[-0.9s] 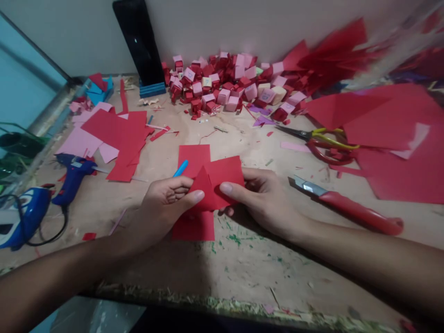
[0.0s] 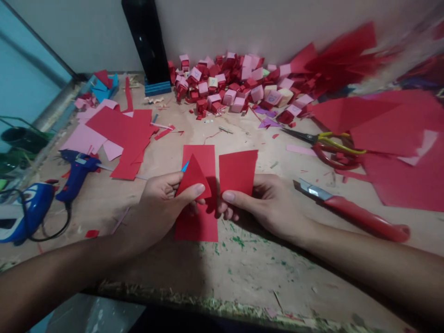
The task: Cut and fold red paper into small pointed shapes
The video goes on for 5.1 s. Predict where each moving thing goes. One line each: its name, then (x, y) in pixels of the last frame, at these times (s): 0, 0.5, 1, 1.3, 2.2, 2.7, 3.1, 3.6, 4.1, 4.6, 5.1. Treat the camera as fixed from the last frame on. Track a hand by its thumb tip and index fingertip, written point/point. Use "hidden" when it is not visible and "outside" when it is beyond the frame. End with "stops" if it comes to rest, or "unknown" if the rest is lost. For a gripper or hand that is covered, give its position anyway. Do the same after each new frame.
small red paper triangle: (194, 179) (202, 193) (200, 190) (230, 165) hidden hidden hidden hidden hidden hidden hidden
small red paper rectangle: (237, 174) (239, 182) (131, 117) (144, 131) (159, 147) stops
long red paper strip: (198, 205) (198, 205) (198, 205) (198, 205) (201, 186) (191, 194) (237, 228) (234, 182) (239, 174) (251, 151) (238, 142)
left hand: (203, 182)/(197, 196) (213, 203)/(210, 188) (134, 117)/(120, 129) (166, 147)/(149, 131) (217, 214)/(216, 181) (206, 193)/(199, 155) (257, 253)/(262, 165) (228, 233)/(242, 217) (220, 222)/(231, 213) (203, 184)/(205, 187) (209, 190)/(192, 160)
right hand: (221, 194)/(225, 207) (214, 197)/(225, 216) (214, 193)/(210, 196) (246, 148)/(243, 167) (273, 175)/(265, 178) (209, 221)/(199, 206) (267, 175)/(223, 179) (236, 183)/(231, 180) (241, 173)/(235, 181) (257, 193)/(236, 194) (219, 190)/(214, 196)

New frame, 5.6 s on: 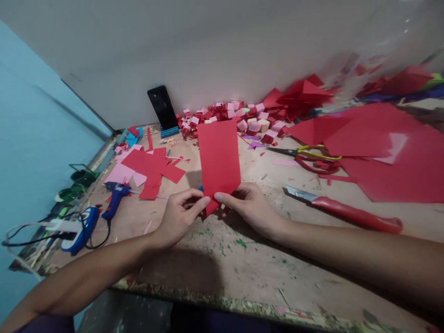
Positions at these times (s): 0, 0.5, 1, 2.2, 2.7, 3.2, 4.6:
long red paper strip: (219, 165) (213, 169) (211, 169) (211, 175) (209, 178) (209, 179) (203, 185)
left hand: (212, 197)/(209, 205) (209, 196)/(206, 205) (204, 193)/(201, 204) (203, 191)/(197, 203) (200, 188)/(196, 201) (199, 188)/(195, 201) (194, 187)/(190, 199)
right hand: (212, 194)/(214, 202) (211, 197)/(217, 209) (217, 187)/(219, 208) (202, 207)/(210, 224) (201, 212)/(207, 223) (199, 215)/(206, 226) (222, 180)/(223, 191)

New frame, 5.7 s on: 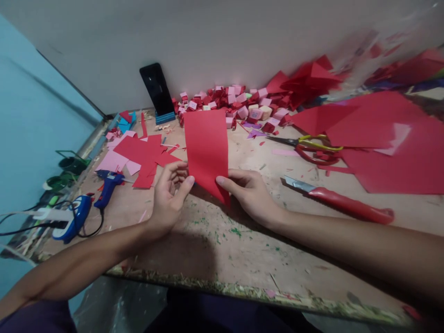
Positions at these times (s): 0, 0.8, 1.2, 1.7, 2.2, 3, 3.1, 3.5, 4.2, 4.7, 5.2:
long red paper strip: (207, 153) (213, 206) (205, 205) (213, 204) (211, 208) (216, 210) (217, 210) (222, 211) stops
left hand: (193, 177)/(187, 168) (188, 178)/(196, 179) (179, 173)/(195, 177) (203, 190)/(205, 181) (198, 180)/(202, 188) (199, 185)/(200, 192) (199, 186)/(202, 193) (200, 187)/(202, 197) stops
right hand: (214, 177)/(212, 187) (220, 177)/(213, 176) (222, 181)/(210, 178) (216, 174)/(210, 175) (212, 183)/(212, 183) (213, 181)/(216, 190) (214, 181)/(216, 191) (214, 179)/(217, 192) (214, 178)/(221, 194) (214, 178)/(215, 191) (213, 179)/(219, 194)

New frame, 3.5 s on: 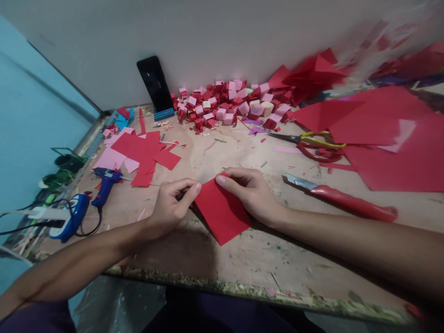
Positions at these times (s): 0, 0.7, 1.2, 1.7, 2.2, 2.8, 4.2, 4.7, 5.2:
long red paper strip: (223, 210) (225, 209) (226, 210) (225, 212) (225, 211) (225, 211) (221, 216) (209, 198) (196, 200)
left hand: (200, 185)/(202, 195) (202, 187)/(204, 197) (203, 186)/(203, 198) (202, 186)/(202, 198) (202, 186)/(203, 198) (202, 186)/(202, 197) (202, 185)/(200, 197) (190, 173)/(190, 184) (186, 167)/(182, 176)
right hand: (214, 177)/(218, 190) (214, 175)/(221, 193) (214, 176)/(216, 189) (214, 177)/(220, 192) (214, 176)/(219, 191) (215, 176)/(219, 190) (211, 180)/(215, 195) (216, 177)/(223, 193) (209, 191)/(210, 198)

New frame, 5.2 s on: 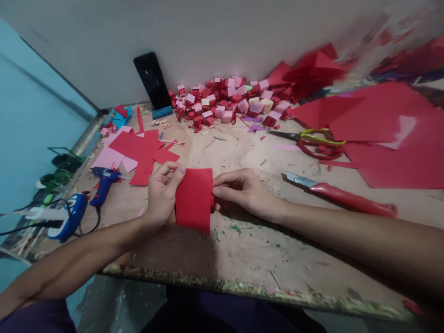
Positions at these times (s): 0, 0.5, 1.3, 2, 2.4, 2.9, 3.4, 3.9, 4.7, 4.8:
long red paper strip: (194, 199) (195, 189) (202, 191) (206, 169) (207, 155) (202, 160) (204, 161) (204, 165) (209, 169) (211, 168)
left hand: (184, 166)/(181, 174) (189, 175)/(190, 175) (205, 189)/(196, 199) (171, 171)/(174, 183) (185, 173)/(183, 178) (199, 176)/(194, 184) (205, 185)/(202, 189) (206, 185)/(201, 193) (209, 189)/(208, 189) (208, 189)/(206, 196)
right hand: (208, 190)/(209, 196) (207, 186)/(212, 194) (216, 171)/(222, 188) (233, 173)/(220, 165) (234, 186)/(211, 178) (222, 174)/(222, 175) (219, 165)/(220, 172) (219, 167)/(219, 177) (218, 167)/(224, 181) (220, 165)/(223, 179)

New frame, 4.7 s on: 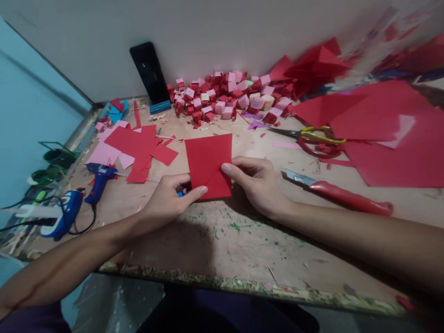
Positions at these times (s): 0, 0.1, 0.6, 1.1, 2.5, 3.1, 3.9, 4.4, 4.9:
long red paper strip: (210, 166) (211, 166) (216, 158) (216, 152) (233, 201) (227, 205) (229, 204) stops
red utility knife: (337, 193) (337, 193) (337, 193) (337, 193) (337, 193) (337, 193) (281, 216) (245, 231) (256, 236)
left hand: (208, 187)/(208, 186) (208, 187)/(205, 194) (202, 177)/(193, 195) (194, 175)/(188, 162) (198, 222)/(196, 231) (215, 263)/(222, 248) (217, 291)/(228, 247) (216, 287)/(225, 242) (216, 287)/(224, 243)
right hand: (219, 164)/(224, 179) (220, 162)/(223, 176) (224, 157)/(233, 175) (219, 161)/(218, 175) (244, 196)/(253, 217) (239, 194)/(251, 215) unknown

